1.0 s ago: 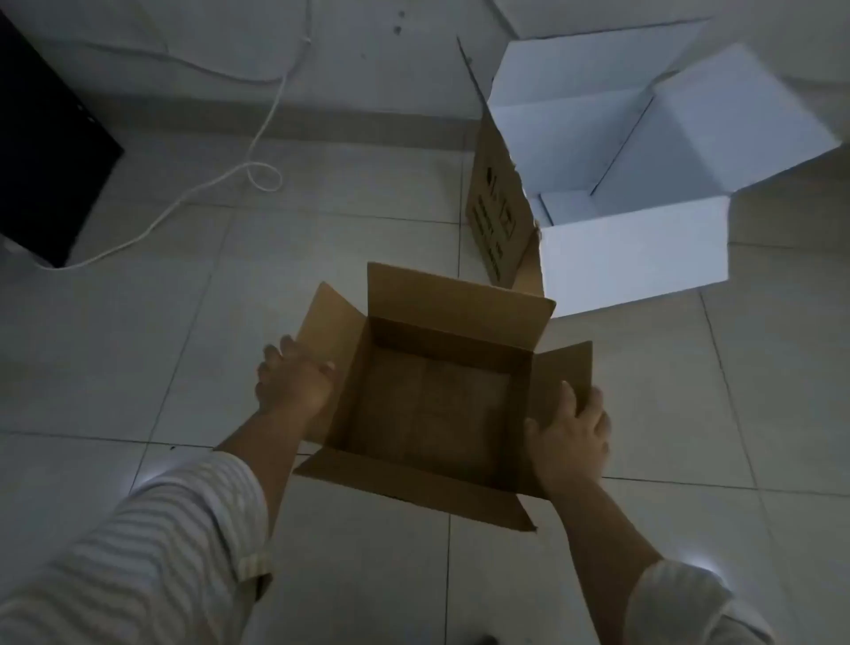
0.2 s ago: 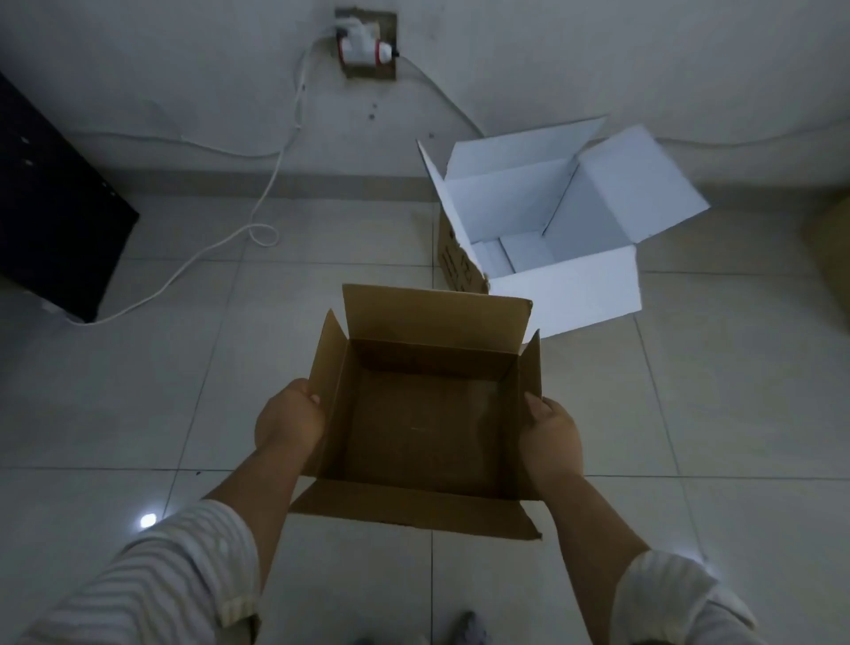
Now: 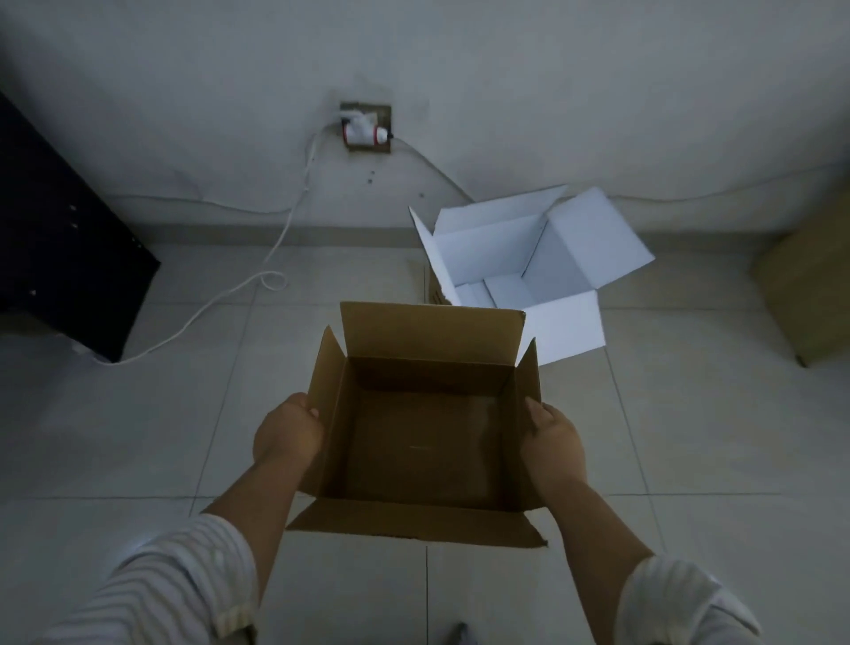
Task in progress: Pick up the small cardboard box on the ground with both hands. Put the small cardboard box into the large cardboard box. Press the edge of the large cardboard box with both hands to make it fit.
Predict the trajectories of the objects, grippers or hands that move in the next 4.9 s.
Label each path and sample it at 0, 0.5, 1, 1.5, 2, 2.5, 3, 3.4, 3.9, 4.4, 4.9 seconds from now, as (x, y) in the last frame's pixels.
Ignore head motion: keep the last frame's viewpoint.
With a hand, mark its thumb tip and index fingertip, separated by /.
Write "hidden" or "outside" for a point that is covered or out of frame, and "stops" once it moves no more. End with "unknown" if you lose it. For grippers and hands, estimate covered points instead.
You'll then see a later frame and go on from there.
small brown cardboard box: (425, 428) (501, 321) (647, 214) (599, 195) (550, 225) (529, 261) (524, 273) (523, 276) (523, 276) (561, 281) (592, 279)
large white-lined cardboard box: (511, 273) (511, 273) (511, 273) (511, 273) (511, 273) (511, 273) (511, 273) (522, 286) (521, 283) (556, 287) (586, 284)
left hand: (309, 406)/(307, 407) (327, 270)/(328, 279) (503, 197)/(492, 204) (493, 202)/(489, 208) (477, 240)/(471, 243) (467, 273)/(464, 276) (501, 290)/(484, 275) (535, 314)/(509, 313) (534, 316)/(512, 319) (570, 316)/(540, 319) (603, 315)/(574, 319)
right hand: (537, 422)/(526, 400) (687, 302)/(666, 259) (782, 178)/(759, 140) (682, 163)/(666, 147) (607, 203)/(597, 189) (576, 246)/(568, 233) (555, 282)/(549, 271) (549, 307)/(548, 303) (549, 307)/(556, 306) (578, 312)/(583, 308) (609, 309)/(616, 308)

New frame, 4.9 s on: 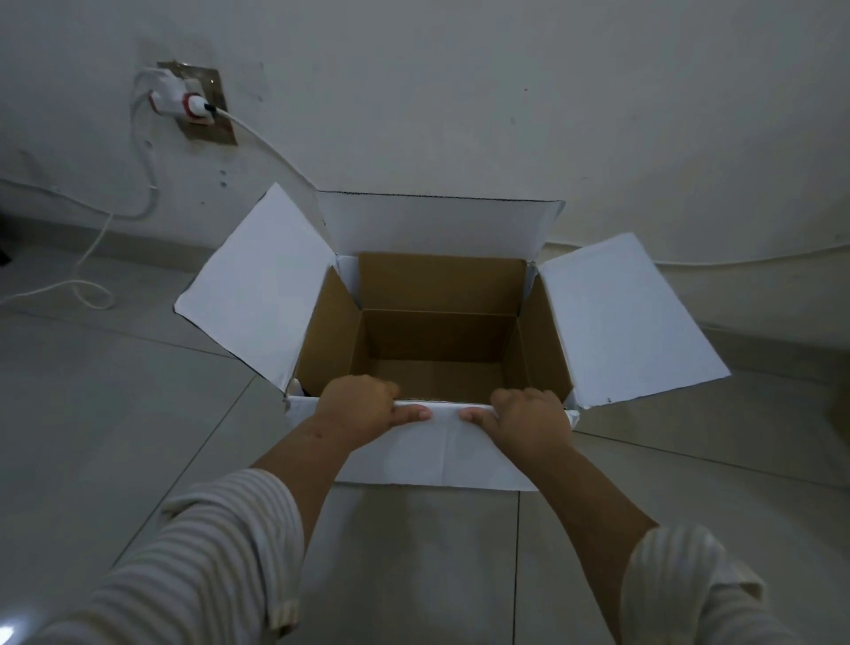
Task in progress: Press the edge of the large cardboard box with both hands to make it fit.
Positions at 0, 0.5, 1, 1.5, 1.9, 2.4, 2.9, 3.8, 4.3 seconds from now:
small brown cardboard box: (436, 339) (538, 353) (570, 359) (663, 348) (705, 339) (694, 334) (744, 352) outside outside
large white-lined cardboard box: (436, 351) (531, 367) (558, 372) (646, 360) (682, 354) (674, 352) (720, 368) (835, 378) (836, 360)
left hand: (431, 413)/(390, 413) (543, 429)/(497, 423) (555, 422)/(529, 420) (648, 404)/(617, 406) (682, 405)/(658, 402) (679, 398)/(659, 400) (728, 427)/(709, 419) outside/(830, 422) outside/(827, 396)
right hand: (465, 407)/(497, 413) (582, 426)/(610, 436) (600, 433)/(608, 430) (700, 420)/(704, 423) (735, 419)/(744, 424) (736, 412)/(748, 423) (792, 431)/(794, 434) outside outside

